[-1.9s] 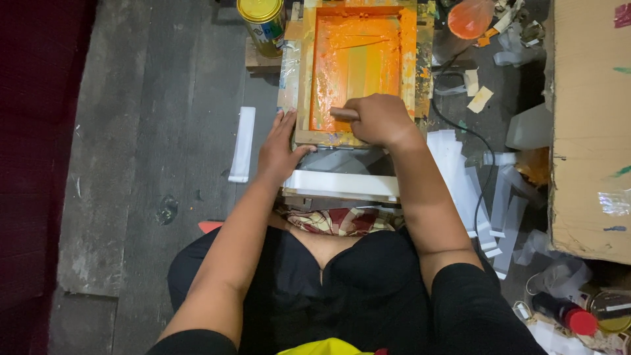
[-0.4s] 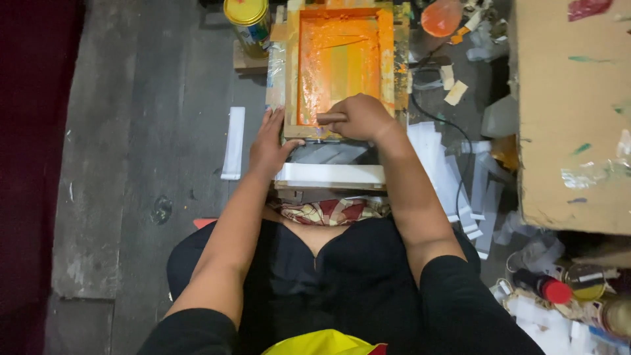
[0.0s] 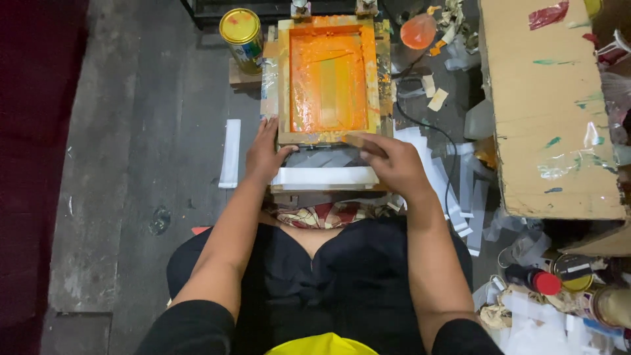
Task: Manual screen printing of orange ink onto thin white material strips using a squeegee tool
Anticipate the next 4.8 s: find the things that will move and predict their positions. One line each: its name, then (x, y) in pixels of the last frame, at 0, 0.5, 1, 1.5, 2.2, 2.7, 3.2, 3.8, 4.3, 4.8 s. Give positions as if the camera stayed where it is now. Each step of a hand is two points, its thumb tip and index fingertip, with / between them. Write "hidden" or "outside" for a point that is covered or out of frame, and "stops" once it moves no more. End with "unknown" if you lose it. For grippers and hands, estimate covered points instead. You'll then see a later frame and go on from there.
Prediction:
wooden squeegee: (361, 142) (360, 139) (356, 131) (360, 127) (364, 126) (366, 131) (377, 97) (382, 95) (380, 101) (367, 121)
wooden screen frame with orange ink: (328, 82) (331, 81) (332, 80) (332, 82) (330, 76) (332, 82) (331, 66) (335, 65) (336, 68) (331, 77)
thin translucent white strip: hidden hidden hidden hidden hidden hidden (327, 134) (318, 139) (312, 143) (310, 149)
left hand: (297, 149)/(277, 118) (300, 148)/(279, 120) (301, 149)/(281, 120) (298, 151)/(279, 122) (281, 157)/(274, 141) (281, 157)/(274, 142) (286, 153)/(280, 137) (322, 151)/(330, 133) (289, 164)/(294, 153) (277, 168)/(277, 154)
right hand: (365, 158)/(360, 138) (361, 150)/(351, 133) (359, 147)/(345, 132) (362, 146)/(345, 132) (361, 147)/(350, 124) (355, 138)/(355, 127) (356, 119)/(370, 96) (357, 122)/(371, 99) (358, 123)/(373, 99) (358, 134)/(365, 107)

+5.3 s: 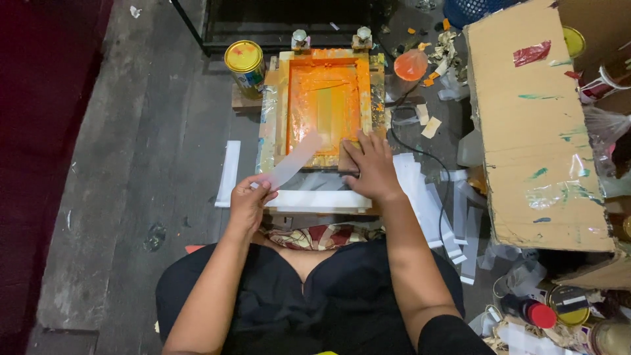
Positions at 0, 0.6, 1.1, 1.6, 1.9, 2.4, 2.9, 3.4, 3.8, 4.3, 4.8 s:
thin translucent white strip: (293, 163) (315, 170) (334, 176) (310, 168) (301, 164) (304, 159) (303, 163) (302, 163) (299, 166) (288, 166) (256, 196)
left hand: (268, 183)/(265, 177) (287, 191)/(283, 188) (295, 194)/(297, 189) (264, 176)/(264, 176) (256, 174)/(257, 174) (258, 173)/(260, 169) (257, 174)/(255, 168) (260, 175)/(250, 172) (258, 174)/(246, 164) (248, 174)/(262, 158) (278, 187)/(290, 169)
right hand: (347, 180)/(344, 143) (294, 189)/(301, 196) (297, 189)/(295, 184) (329, 169)/(332, 177) (338, 155)/(334, 155) (347, 154)/(344, 147) (350, 154)/(345, 150) (342, 160)/(347, 136) (345, 161)/(345, 154) (333, 162)/(331, 156) (296, 193)/(290, 186)

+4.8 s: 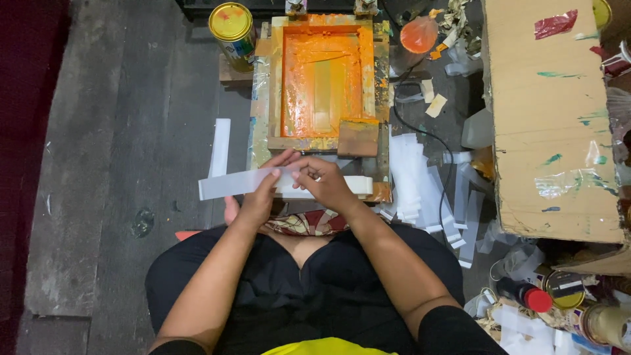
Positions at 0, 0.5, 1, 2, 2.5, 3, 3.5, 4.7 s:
thin translucent white strip: (251, 181) (251, 187) (275, 174) (323, 147) (334, 152) (344, 166) (334, 160) (256, 140)
left hand: (276, 170)/(288, 150) (283, 174)/(300, 155) (268, 168)/(292, 154) (274, 160)/(291, 171) (286, 165)/(296, 179) (298, 178)/(296, 182) (286, 169)/(287, 161) (213, 140)/(203, 128)
right hand: (295, 176)/(288, 168) (293, 179)/(290, 179) (322, 158)/(319, 157) (372, 125)/(368, 128) (321, 160)/(323, 154) (294, 168)/(300, 183) (310, 162)/(304, 153) (309, 156)/(307, 146)

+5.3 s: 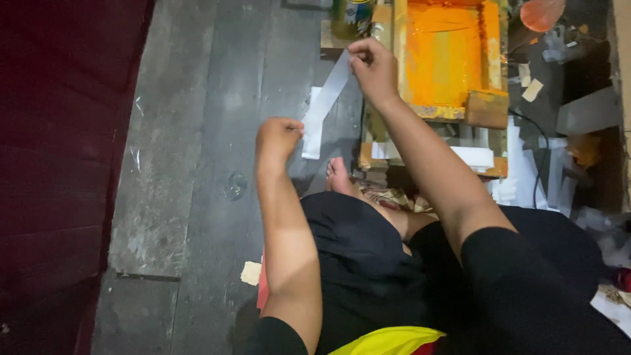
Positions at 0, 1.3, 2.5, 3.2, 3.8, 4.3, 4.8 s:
thin translucent white strip: (329, 91) (310, 114) (317, 114) stops
stack of white strips: (454, 156) (454, 156) (440, 150) (421, 147) (425, 148) stops
left hand: (298, 135)/(298, 129) (330, 136)/(309, 145) (410, 170)/(407, 126) (394, 162)/(390, 136) (393, 159)/(393, 136) (394, 154)/(394, 133) (395, 153)/(395, 132)
right hand: (353, 59)/(351, 51) (300, 101)/(305, 80) (441, 163)/(438, 133) (432, 163)/(426, 140) (441, 160)/(431, 138) (439, 157)/(430, 136) (437, 156)/(430, 135)

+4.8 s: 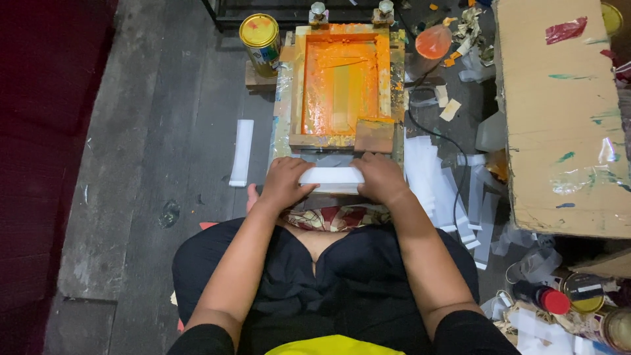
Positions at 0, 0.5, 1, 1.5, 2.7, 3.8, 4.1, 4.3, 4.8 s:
right hand: (361, 185)/(355, 165) (360, 186)/(355, 165) (361, 186)/(355, 165) (362, 187)/(354, 165) (349, 193)/(346, 171) (361, 185)/(361, 167) (366, 184)/(364, 166) (365, 183)/(364, 163) (359, 177)/(358, 154)

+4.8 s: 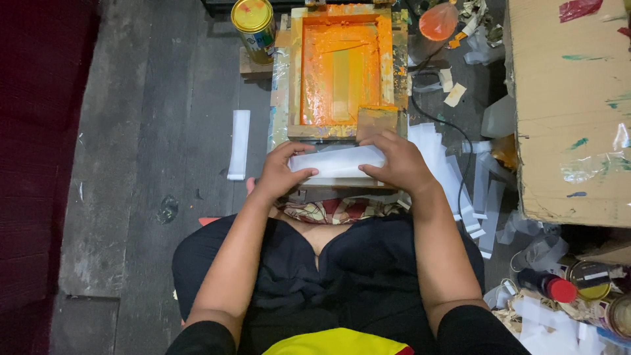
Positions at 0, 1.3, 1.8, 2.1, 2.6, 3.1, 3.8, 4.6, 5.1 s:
thin translucent white strip: (337, 159) (331, 135) (335, 135) (338, 136) (340, 136) (343, 138) (371, 168) (373, 181) (355, 162)
left hand: (317, 172)/(314, 148) (284, 144)/(280, 127) (283, 141)/(281, 129) (288, 144)/(286, 136) (294, 146)/(290, 138) (296, 146)/(293, 139) (317, 164)/(313, 154) (323, 174)/(320, 162) (310, 159)/(307, 146)
right hand: (362, 167)/(361, 143) (380, 129)/(380, 125) (382, 127)/(383, 124) (386, 125)/(386, 123) (391, 124)/(389, 124) (384, 128)/(376, 120) (327, 168)/(320, 149) (328, 167)/(320, 168) (341, 155)/(330, 156)

